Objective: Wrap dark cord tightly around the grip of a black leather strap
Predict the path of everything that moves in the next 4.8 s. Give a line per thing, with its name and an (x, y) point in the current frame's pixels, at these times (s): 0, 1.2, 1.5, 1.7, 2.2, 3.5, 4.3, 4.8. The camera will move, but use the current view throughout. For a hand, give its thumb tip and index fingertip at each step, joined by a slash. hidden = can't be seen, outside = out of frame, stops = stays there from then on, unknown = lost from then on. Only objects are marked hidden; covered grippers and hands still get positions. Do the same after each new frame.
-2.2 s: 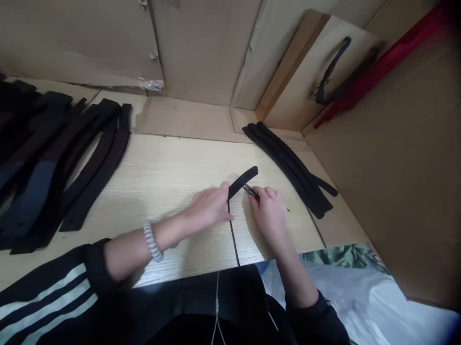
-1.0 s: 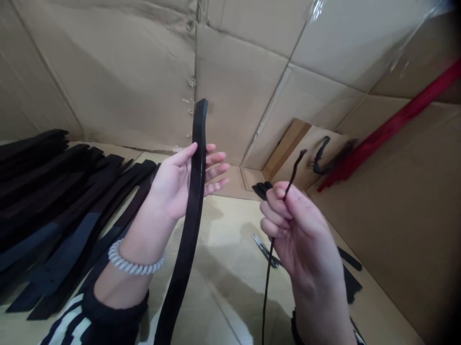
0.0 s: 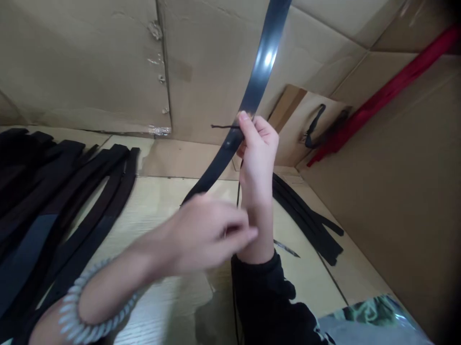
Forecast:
curved black leather strap: (242, 123) (254, 124) (229, 116) (238, 108) (189, 110) (172, 115) (165, 114) (169, 116)
thin dark cord: (239, 177) (247, 175) (222, 174) (238, 177) (236, 177) (197, 176) (195, 176) (191, 176)
left hand: (244, 223)/(230, 237) (246, 288)/(231, 297) unknown
right hand: (241, 111)/(254, 140) (258, 106)/(259, 136) (237, 94)/(228, 123) (244, 94)/(235, 132) (238, 97)/(229, 123) (175, 125)/(182, 146) (177, 128)/(184, 146) (170, 127)/(180, 147)

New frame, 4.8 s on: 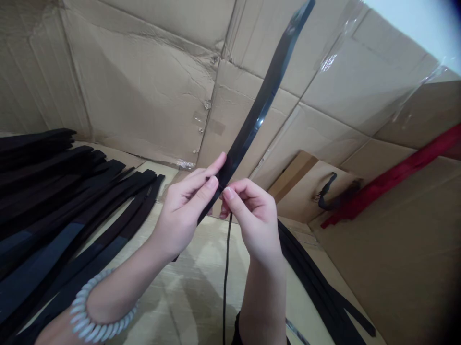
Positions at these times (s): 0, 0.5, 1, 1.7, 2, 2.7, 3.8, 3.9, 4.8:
curved black leather strap: (222, 179) (219, 180) (216, 191) (221, 190) (224, 187) (207, 172) (217, 171) (218, 172) (213, 174)
thin dark cord: (229, 228) (228, 228) (236, 226) (237, 227) (227, 282) (204, 233) (220, 237) stops
left hand: (218, 177)/(224, 153) (219, 175)/(218, 156) (224, 176)/(229, 169) (225, 183)/(233, 169) (223, 180)/(227, 173) (205, 167)/(204, 147) (212, 164)/(213, 153) (213, 163)/(214, 154) (210, 171)/(204, 171)
right hand: (222, 188)/(224, 202) (223, 188)/(225, 198) (229, 187)/(230, 189) (229, 188)/(229, 191) (221, 186)/(221, 190) (199, 182)/(199, 189) (227, 177)/(227, 167) (227, 177)/(226, 168) (214, 183)/(216, 167)

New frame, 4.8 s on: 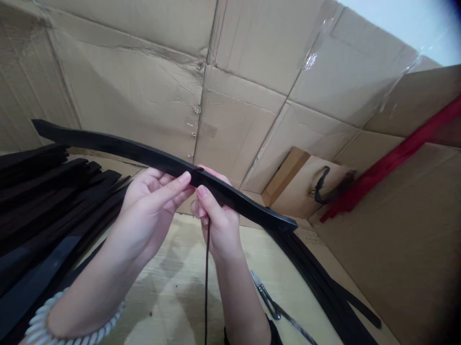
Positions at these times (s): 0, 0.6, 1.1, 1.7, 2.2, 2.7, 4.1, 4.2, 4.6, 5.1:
curved black leather strap: (197, 177) (202, 187) (205, 191) (209, 195) (210, 196) (187, 170) (217, 222) (219, 226) (224, 239) (225, 247)
thin dark cord: (208, 238) (231, 235) (219, 228) (226, 232) (203, 235) (189, 243) (270, 203) (270, 205) (278, 213) (266, 211)
left hand: (194, 175)/(187, 175) (200, 182)/(190, 179) (206, 188)/(200, 176) (208, 197)/(195, 173) (208, 199)/(190, 176) (189, 178)/(163, 161) unknown
right hand: (199, 186)/(201, 170) (230, 181)/(223, 179) (221, 180)/(217, 181) (227, 181)/(224, 182) (201, 191)/(197, 189) (182, 191)/(177, 204) (278, 200)/(270, 195) (281, 201)/(273, 194) (295, 207)/(289, 198) (279, 198)/(269, 193)

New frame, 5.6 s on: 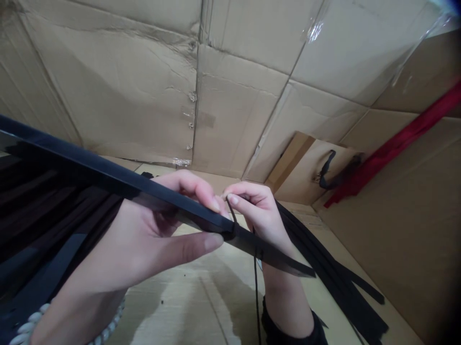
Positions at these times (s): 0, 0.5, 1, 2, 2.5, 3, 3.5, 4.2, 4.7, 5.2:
curved black leather strap: (225, 227) (227, 210) (211, 184) (218, 199) (211, 201) (203, 185) (214, 188) (220, 222) (222, 238) (222, 228)
thin dark cord: (232, 211) (244, 255) (202, 213) (217, 194) (231, 227) (198, 210) (215, 212) (229, 218) (232, 227) (228, 216)
left hand: (230, 239)/(217, 217) (221, 223)/(196, 191) (213, 191)/(180, 171) (215, 204)/(190, 193) (213, 206)/(183, 191) (206, 190)/(182, 186) (219, 192)/(196, 184) (226, 214)/(209, 207) (224, 239)/(211, 220) (225, 222)/(219, 209)
right hand: (224, 196)/(223, 199) (207, 214)/(206, 211) (202, 231)/(206, 254) (205, 243)/(186, 240) (208, 212)/(194, 195) (203, 230)/(208, 251) (227, 227)/(222, 247) (231, 216)/(233, 225) (233, 224)/(236, 226) (231, 215)/(234, 209)

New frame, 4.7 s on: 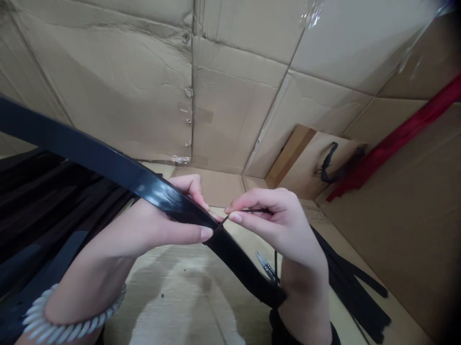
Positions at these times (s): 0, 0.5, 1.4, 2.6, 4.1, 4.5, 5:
curved black leather strap: (213, 232) (212, 221) (204, 255) (245, 172) (228, 184) (244, 191) (258, 204)
thin dark cord: (224, 220) (219, 209) (216, 233) (246, 241) (238, 188) (258, 203) (263, 202)
left hand: (216, 232)/(202, 214) (215, 215)/(209, 202) (197, 261)/(194, 234) (242, 216)/(244, 208) (217, 184)/(232, 234) (237, 208)/(241, 237) (230, 230)/(271, 261)
right hand: (226, 217)/(229, 219) (223, 209)/(225, 202) (219, 230)/(214, 230) (240, 180)/(238, 191) (247, 202)/(237, 206) (225, 220)/(229, 197) (261, 209)/(233, 199)

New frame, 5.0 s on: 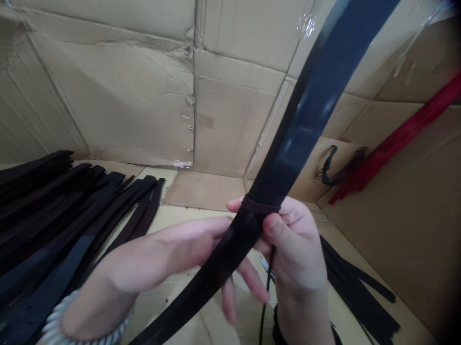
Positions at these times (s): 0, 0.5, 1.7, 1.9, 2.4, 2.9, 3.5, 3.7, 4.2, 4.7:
curved black leather strap: (258, 209) (258, 196) (257, 201) (258, 202) (266, 208) (285, 237) (286, 237) (284, 235) (265, 211) (258, 200)
thin dark cord: (262, 207) (262, 196) (259, 199) (260, 199) (267, 207) (283, 231) (288, 235) (283, 230) (263, 210) (259, 200)
left hand: (232, 233)/(271, 262) (246, 215)/(239, 232) (246, 230)/(258, 208) (247, 230)/(259, 210) (251, 239)/(266, 222) (263, 262)/(284, 248) (266, 264)/(291, 250) (263, 266)/(290, 252) (241, 247)/(263, 226) (241, 235)/(254, 209)
right hand: (261, 213)/(234, 204) (244, 208)/(244, 184) (263, 218)/(245, 189) (266, 218)/(244, 191) (260, 198)/(250, 201) (279, 199)/(272, 208) (263, 200)/(258, 211) (272, 197)/(264, 209) (257, 195)/(246, 204) (253, 212)/(259, 206)

